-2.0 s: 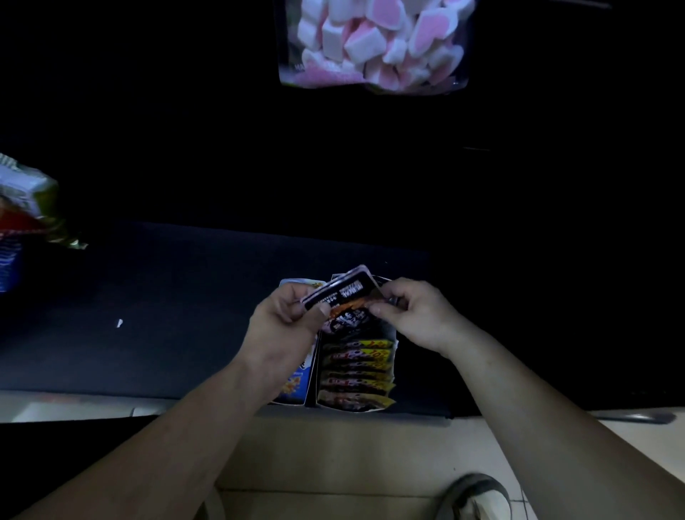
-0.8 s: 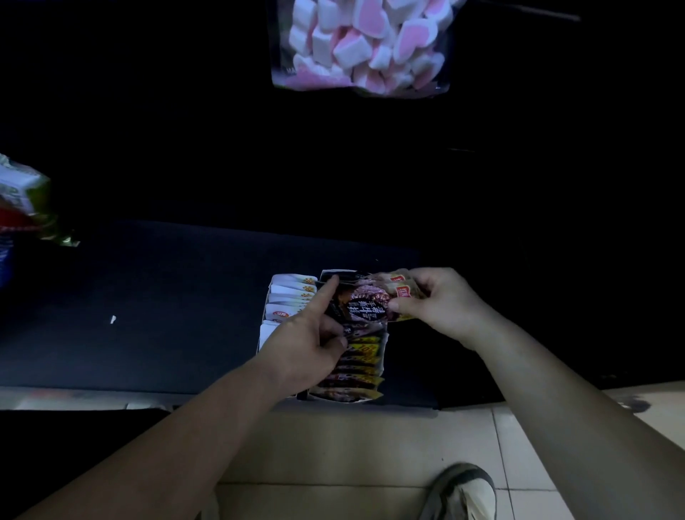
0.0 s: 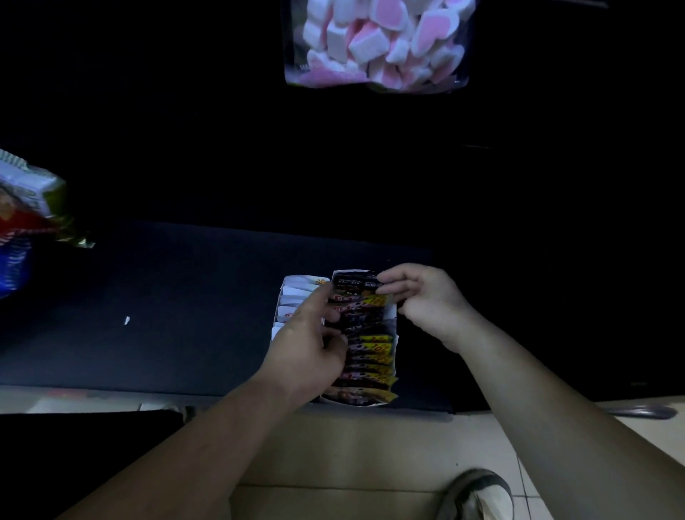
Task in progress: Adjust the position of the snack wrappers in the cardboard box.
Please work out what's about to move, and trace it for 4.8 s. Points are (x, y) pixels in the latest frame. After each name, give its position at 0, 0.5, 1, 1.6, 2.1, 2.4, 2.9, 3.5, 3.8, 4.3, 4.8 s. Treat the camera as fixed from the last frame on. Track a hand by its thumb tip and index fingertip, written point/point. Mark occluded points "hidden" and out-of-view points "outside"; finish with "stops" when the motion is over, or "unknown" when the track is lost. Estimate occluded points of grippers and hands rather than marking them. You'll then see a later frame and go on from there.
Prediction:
bunch of black snack packets: (358, 292) (361, 296) (359, 297) (357, 296) (356, 296) (355, 298) (358, 302) (377, 270) (371, 284) (394, 255) (393, 295)
left hand: (341, 334)/(347, 277) (351, 334)/(358, 321) (345, 328)/(354, 311) (342, 331)/(353, 315) (341, 329)/(352, 311) (342, 328)/(351, 308) (339, 328)/(350, 309) (359, 331)/(363, 293) (348, 315)/(349, 287) (360, 271)/(357, 219) (322, 229)/(337, 147)
right hand: (406, 313)/(379, 284) (401, 310)/(384, 294) (376, 285)/(384, 269) (362, 288)/(360, 271) (364, 284)/(364, 268) (362, 287)/(363, 277) (371, 282)/(368, 280) (408, 252)/(405, 251) (404, 273)/(394, 271) (468, 235)/(461, 233) (438, 322)/(470, 254)

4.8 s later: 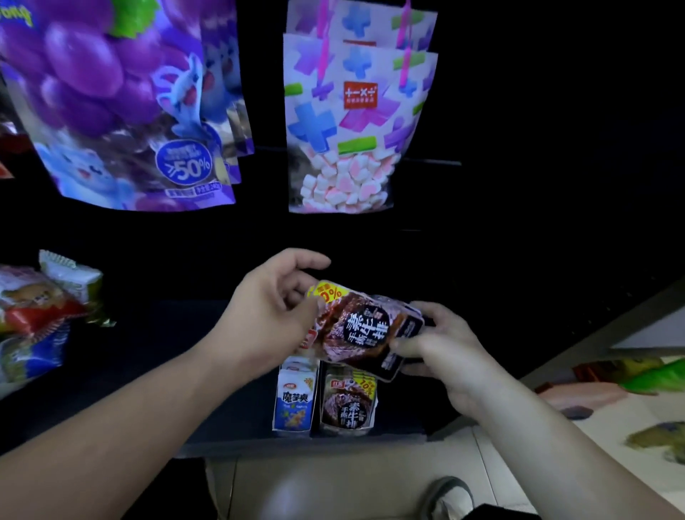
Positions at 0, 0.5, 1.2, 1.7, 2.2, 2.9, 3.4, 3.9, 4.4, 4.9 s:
bunch of black snack packets: (361, 329) (369, 343) (375, 354) (368, 376) (367, 382) (347, 390) (351, 396) (347, 393) (345, 390) (351, 400)
left hand: (323, 299)/(329, 263) (345, 323)/(351, 267) (353, 330)/(358, 317) (351, 341)/(349, 329) (337, 355)/(335, 340) (334, 428)/(348, 399) (350, 425)/(355, 399) (362, 408)/(356, 411) (367, 423)/(371, 404) (346, 403)/(349, 392)
right hand: (388, 344)/(403, 304) (363, 335)/(385, 270) (375, 347)/(405, 265) (375, 362)/(377, 301) (379, 367)/(367, 351) (355, 382)/(341, 372) (359, 375)/(361, 348) (352, 377)/(349, 378) (350, 378)/(348, 377) (347, 375)/(351, 349)

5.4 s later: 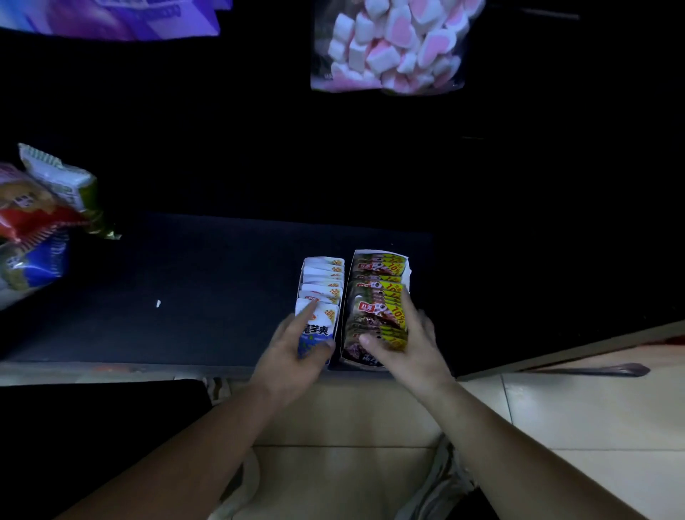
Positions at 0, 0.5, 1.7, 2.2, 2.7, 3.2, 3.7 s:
cardboard box of black and yellow snack packets: (377, 308) (400, 298) (424, 300) stops
box of blue and white snack packets: (319, 309) (354, 296) (394, 272) (394, 272) (384, 297) (378, 290) (379, 297)
left hand: (331, 342)/(321, 304) (372, 336)/(358, 290) (408, 308)/(427, 308) (397, 315)/(412, 303) (371, 331)/(374, 304) (358, 332)/(369, 299) (356, 338)/(366, 302)
right hand: (361, 343)/(399, 287) (397, 320)/(418, 281) (450, 325)/(453, 303) (435, 305)/(446, 304) (403, 334)/(427, 297) (379, 332)/(401, 283) (385, 347)/(402, 292)

